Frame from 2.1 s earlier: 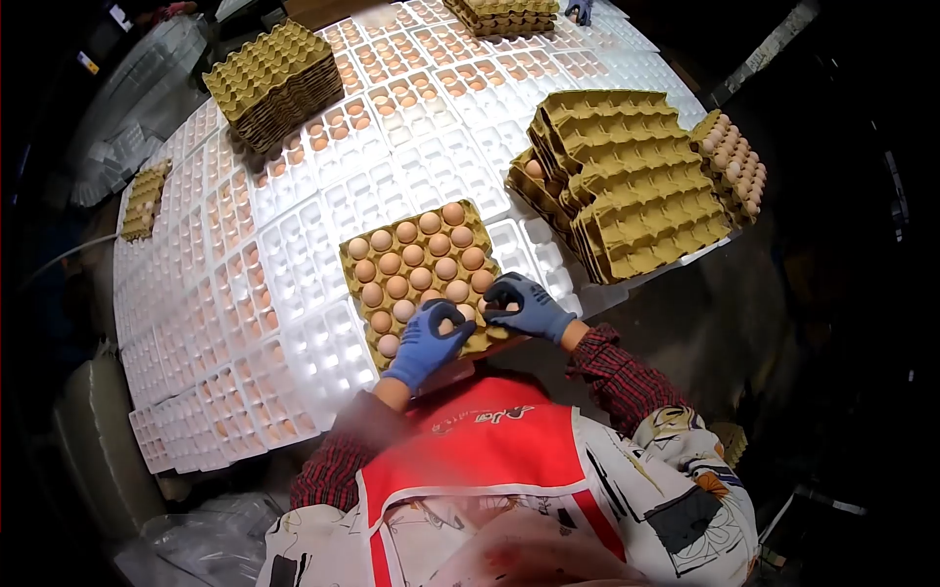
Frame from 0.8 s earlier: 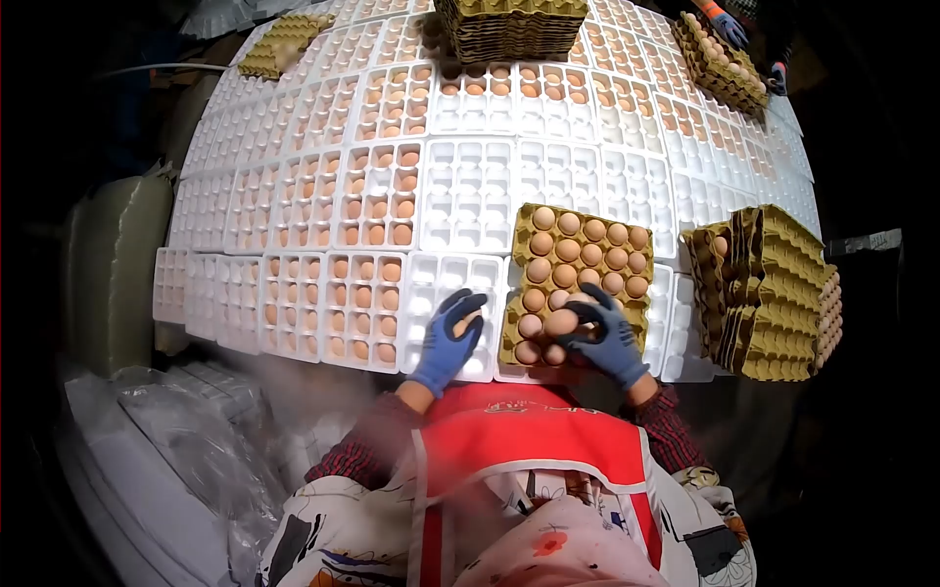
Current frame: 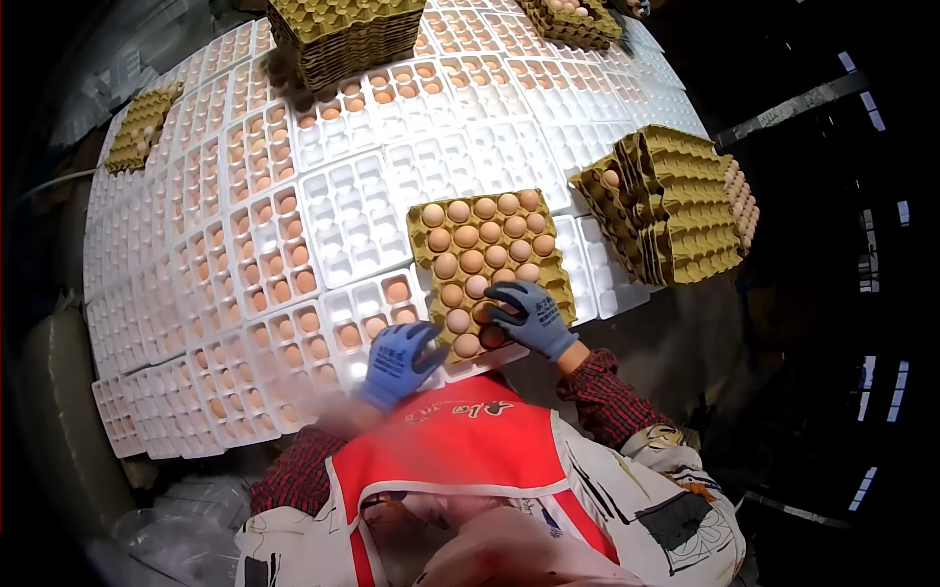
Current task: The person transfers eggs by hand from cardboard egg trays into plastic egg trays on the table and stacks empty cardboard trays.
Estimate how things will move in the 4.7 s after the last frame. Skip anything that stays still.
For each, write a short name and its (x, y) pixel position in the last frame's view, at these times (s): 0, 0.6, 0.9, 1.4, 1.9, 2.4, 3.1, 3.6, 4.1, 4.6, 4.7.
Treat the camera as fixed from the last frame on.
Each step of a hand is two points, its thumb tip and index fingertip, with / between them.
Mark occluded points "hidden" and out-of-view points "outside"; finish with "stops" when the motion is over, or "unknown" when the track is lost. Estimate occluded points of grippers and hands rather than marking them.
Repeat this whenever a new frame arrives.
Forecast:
brown egg: hidden hidden hidden hidden hidden (508, 304) (508, 304) (513, 303) (500, 292) (487, 288) (476, 298)
brown egg: hidden hidden hidden hidden hidden (515, 326) (515, 326) (515, 326) (515, 329) (555, 272) hidden
left hand: (439, 350)/(433, 325) (449, 332)/(453, 311) (466, 327)/(460, 313) (450, 316)/(443, 288) (449, 305)/(442, 289) (399, 406)/(386, 389) (371, 355)/(357, 327) (520, 303)/(518, 290) (510, 295)/(502, 272) (514, 282)/(507, 257) (500, 273)/(492, 246)
right hand: (486, 325)/(482, 303) (529, 308)/(517, 289) (490, 320)/(489, 310) (489, 290)/(483, 276) (490, 282)/(491, 262) (420, 378)/(409, 370) (420, 340)/(410, 313) (538, 324)/(535, 315) (533, 332)/(529, 314) (554, 276)/(545, 265) (537, 288)/(534, 270)

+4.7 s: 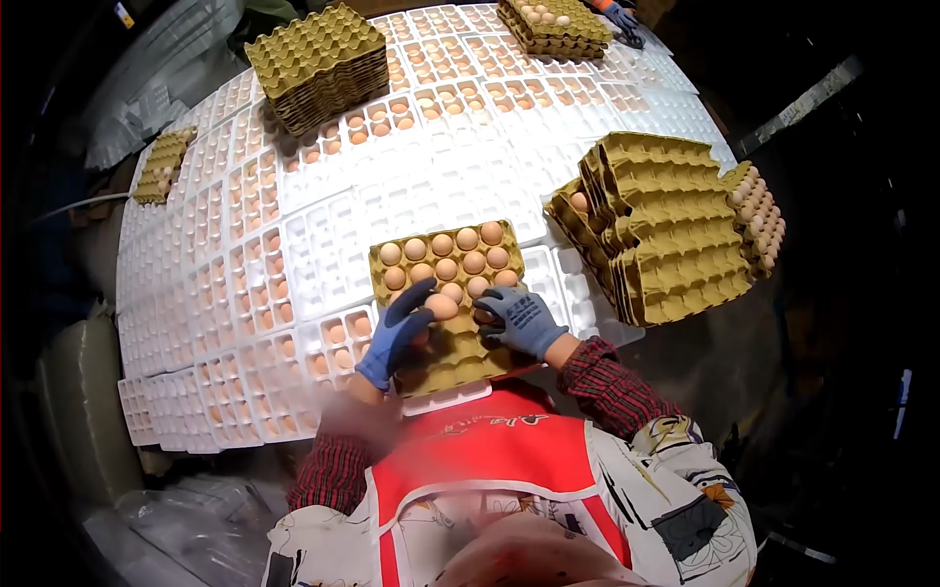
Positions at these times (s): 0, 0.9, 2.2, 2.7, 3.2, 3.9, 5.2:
left hand: (433, 314)/(434, 285) (306, 348)/(292, 333) (399, 313)/(397, 290) (421, 279)/(421, 263) (387, 281)/(382, 254) (318, 254)/(316, 236) (468, 241)/(460, 223)
right hand: (487, 327)/(483, 309) (462, 291)/(462, 267) (427, 314)/(424, 298) (447, 278)/(445, 271) (448, 245)/(443, 232) (350, 249)/(347, 242) (504, 259)/(502, 248)

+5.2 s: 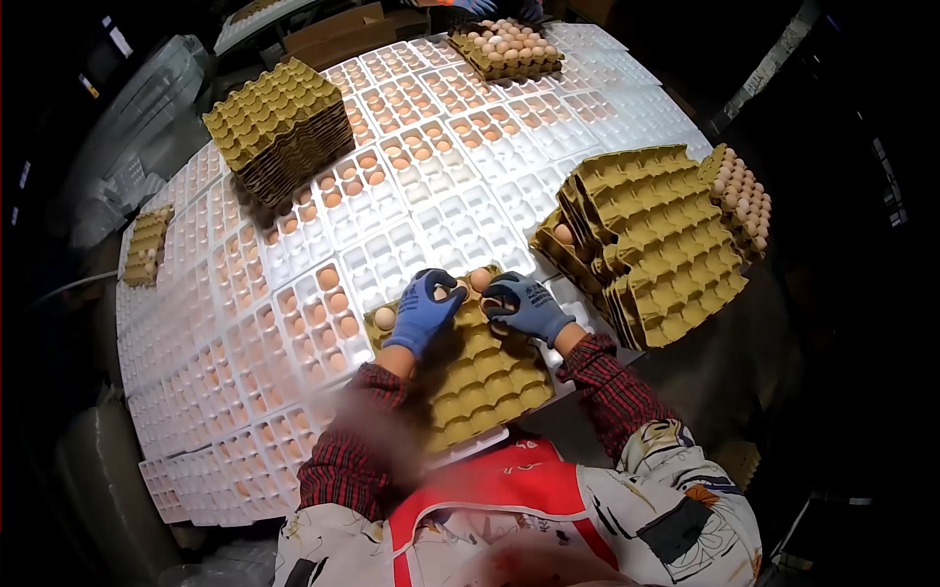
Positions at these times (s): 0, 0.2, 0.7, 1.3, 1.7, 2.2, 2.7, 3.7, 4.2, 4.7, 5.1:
yellow cardboard egg tray: (461, 360) (461, 360) (461, 360) (461, 360) (461, 360) (456, 361) (455, 362) (651, 233) (665, 233) (546, 292) (407, 355)
stack of empty cardboard trays: (654, 242) (654, 242) (654, 242) (654, 242) (654, 242) (654, 242) (654, 242) (648, 239) (651, 236) (462, 240) (288, 397)
brown egg: (480, 279) (480, 279) (480, 279) (480, 279) (480, 279) (480, 279) (370, 230) hidden hidden hidden hidden
left hand: (458, 295)/(448, 278) (462, 297)/(456, 275) (384, 325)/(378, 309) (304, 294)/(295, 275) (267, 242)/(264, 229) (438, 274)/(431, 244) (370, 239)/(358, 226) (639, 286)/(607, 250) (661, 288)/(633, 269) (431, 397)/(412, 360) (319, 471)/(299, 459)
right hand: (497, 307)/(493, 296) (493, 306)/(488, 291) (412, 309)/(412, 300) (301, 268)/(311, 251) (290, 227)/(295, 210) (498, 343)/(521, 315) (518, 351)/(533, 324) (718, 219)/(719, 208) (718, 209)/(705, 199) (758, 226)/(704, 206) (565, 342)/(540, 337)

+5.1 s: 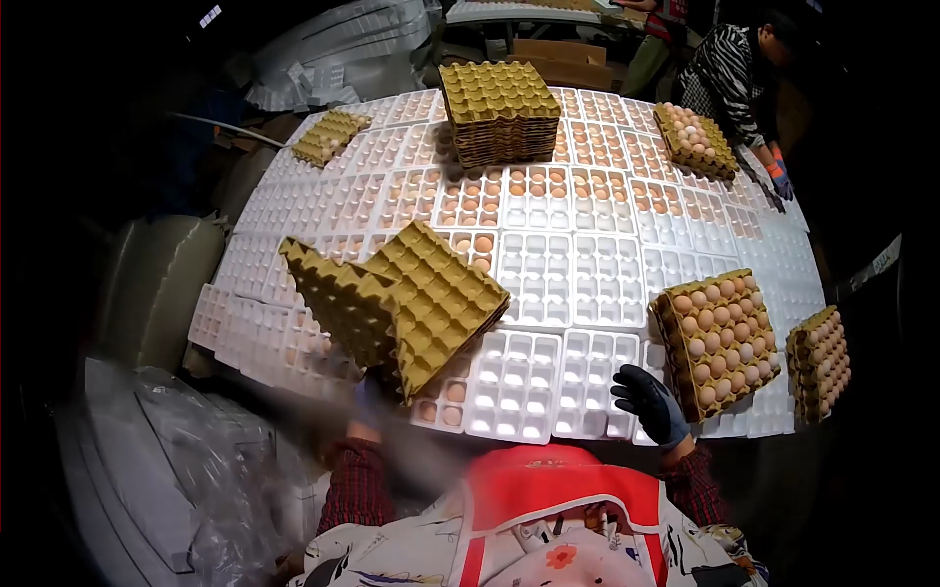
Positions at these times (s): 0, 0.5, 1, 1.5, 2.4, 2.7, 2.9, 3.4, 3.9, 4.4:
yellow cardboard egg tray: (519, 319) (404, 305) (409, 298) (348, 289) (363, 293) stops
stack of empty cardboard trays: (397, 308) (406, 310) (411, 304) (356, 298) (368, 298) stops
left hand: (379, 377)/(368, 359) (368, 365)/(360, 353) (400, 360)/(405, 354) (359, 354)/(371, 349) (713, 405)/(710, 387) (709, 387)/(708, 364) (706, 383)/(706, 360) (696, 358)/(689, 340) (520, 431)/(504, 417) (479, 402)/(477, 388)
right hand: (643, 378)/(626, 368) (470, 310)/(483, 280) (472, 319)/(486, 282) (491, 340)/(493, 296) (735, 397)/(735, 385) (740, 371)/(736, 352) (721, 375)/(720, 353) (721, 343)/(716, 332) (573, 428)/(567, 410) (511, 406)/(503, 384)

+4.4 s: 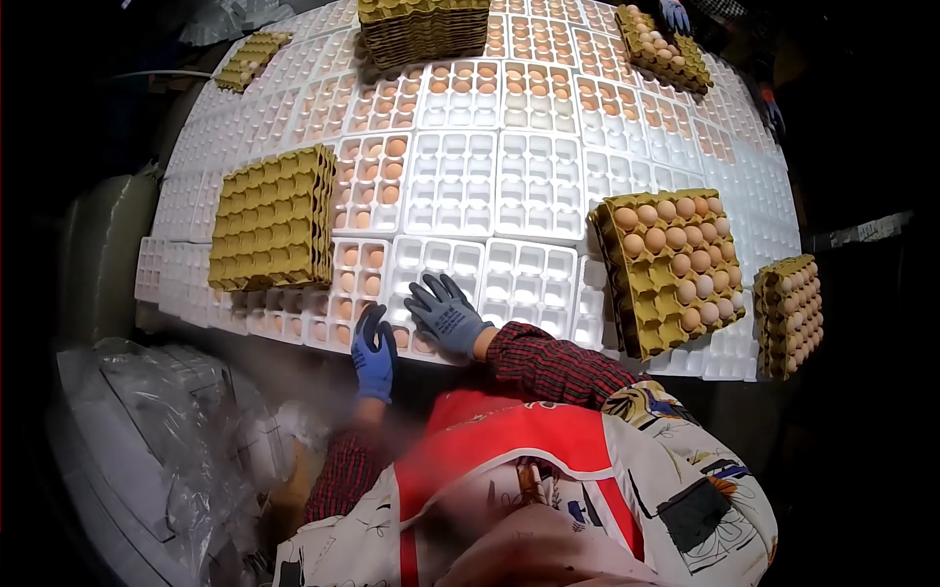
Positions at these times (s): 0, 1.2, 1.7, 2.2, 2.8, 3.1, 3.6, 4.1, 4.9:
left hand: (387, 324)/(385, 309) (640, 218)/(632, 194) (653, 189)/(654, 172) (630, 247)/(615, 219) (403, 274)/(402, 254) (407, 228)/(405, 208) (664, 270)/(664, 250) (695, 257)/(692, 240) (675, 221)/(659, 200)
right hand: (422, 328)/(412, 304) (699, 315)/(707, 308) (734, 294)/(727, 273) (699, 292)/(697, 270) (439, 269)/(429, 250) (436, 274)/(437, 241) (699, 314)/(715, 305) (705, 291)/(716, 289) (709, 273)/(709, 254)

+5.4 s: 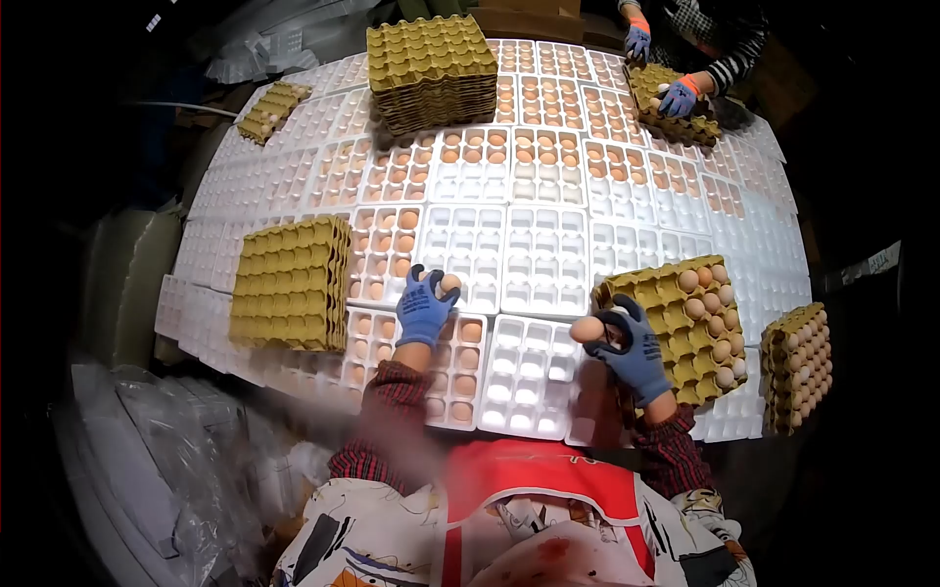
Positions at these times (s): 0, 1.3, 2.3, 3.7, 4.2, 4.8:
yellow cardboard egg tray: (285, 283) (285, 283) (285, 283) (388, 462) (385, 458) (402, 455)
pale egg: hidden hidden (402, 408) (402, 408) (403, 409) (392, 469)
left hand: (462, 294)/(446, 278) (401, 294)/(398, 269) (476, 480)/(466, 466) (376, 484)/(376, 481) (403, 415)/(398, 410) (401, 486)/(402, 485)
right hand: (599, 339)/(609, 314) (509, 296)/(503, 291) (396, 412)/(386, 393) (400, 443)/(401, 436) (401, 403)/(406, 400) (428, 447)/(431, 439)

